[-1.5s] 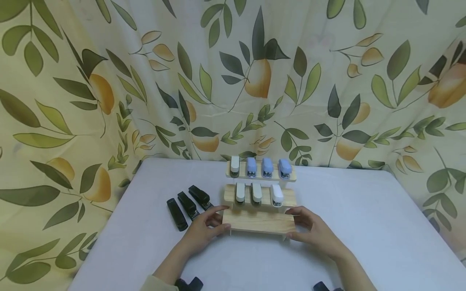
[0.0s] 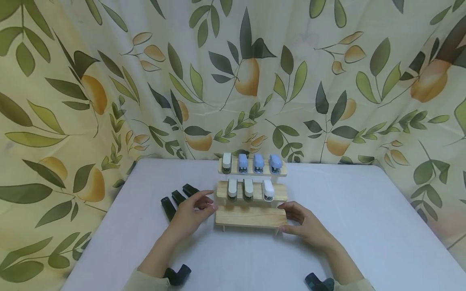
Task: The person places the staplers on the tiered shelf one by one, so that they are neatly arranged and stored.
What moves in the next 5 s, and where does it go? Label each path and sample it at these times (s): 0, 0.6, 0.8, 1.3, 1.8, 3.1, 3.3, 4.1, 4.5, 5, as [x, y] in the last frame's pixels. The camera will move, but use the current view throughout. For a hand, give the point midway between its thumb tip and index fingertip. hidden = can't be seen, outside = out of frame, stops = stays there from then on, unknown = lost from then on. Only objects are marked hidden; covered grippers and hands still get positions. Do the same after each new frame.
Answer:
black stapler: [191, 192] [191, 192] [191, 192] [195, 195] [194, 195] [193, 191] [194, 190] [200, 192] [203, 196] [207, 202]
left hand: [224, 199] [206, 184] [204, 184] [202, 190] [201, 190] [201, 185] [202, 184] [207, 186] [210, 190] [214, 196]

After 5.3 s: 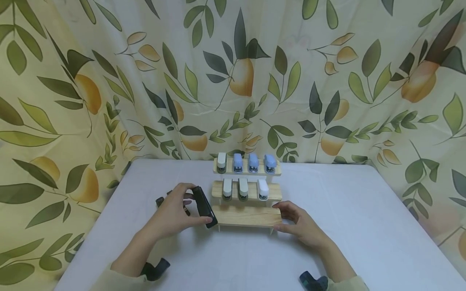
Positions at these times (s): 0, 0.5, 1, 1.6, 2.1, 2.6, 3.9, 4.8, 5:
black stapler: [205, 207] [210, 216] [218, 222] [224, 226] [228, 226] [232, 226] [235, 223] [245, 220] [248, 220]
left hand: [212, 201] [218, 210] [227, 216] [235, 220] [240, 220] [244, 219] [243, 215] [254, 215] [257, 215]

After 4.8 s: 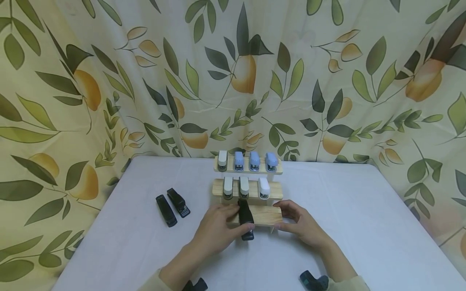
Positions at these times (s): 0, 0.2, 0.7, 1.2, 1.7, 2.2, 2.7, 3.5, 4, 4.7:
black stapler: [246, 219] [248, 219] [255, 218] [262, 218] [266, 218] stops
left hand: [255, 214] [258, 214] [264, 213] [271, 212] [275, 212] [277, 212] [275, 213] [258, 222] [242, 219] [219, 207]

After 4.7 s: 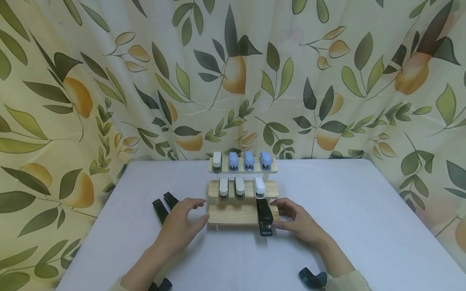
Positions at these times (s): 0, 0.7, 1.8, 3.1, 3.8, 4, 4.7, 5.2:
black stapler: [172, 200] [172, 200] [175, 205] [174, 205] [176, 203] [177, 202] [180, 198] [182, 199]
left hand: [215, 208] [194, 198] [182, 199] [181, 199] [184, 196] [184, 195] [187, 191] [189, 193]

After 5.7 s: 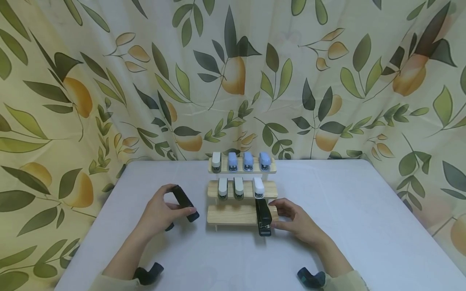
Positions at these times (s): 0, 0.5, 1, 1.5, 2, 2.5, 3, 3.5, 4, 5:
black stapler: [185, 203] [192, 208] [199, 213] [206, 219] [211, 223] [217, 226] [222, 227] [228, 228] [233, 228] [240, 226]
left hand: [193, 196] [201, 201] [208, 206] [216, 211] [222, 214] [227, 216] [233, 218] [238, 219] [243, 219] [250, 215]

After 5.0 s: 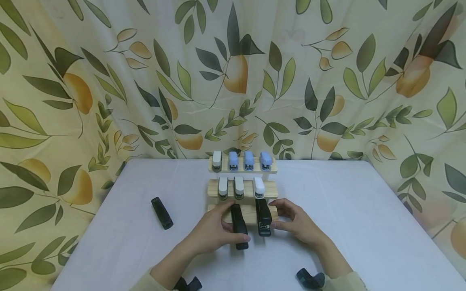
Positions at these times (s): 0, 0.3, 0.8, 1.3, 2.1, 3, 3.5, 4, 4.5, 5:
black stapler: [240, 226] [241, 225] [242, 222] [242, 219] [245, 218] stops
left hand: [250, 215] [250, 214] [251, 212] [251, 211] [254, 210] [256, 209] [256, 208] [254, 210] [246, 214] [234, 215]

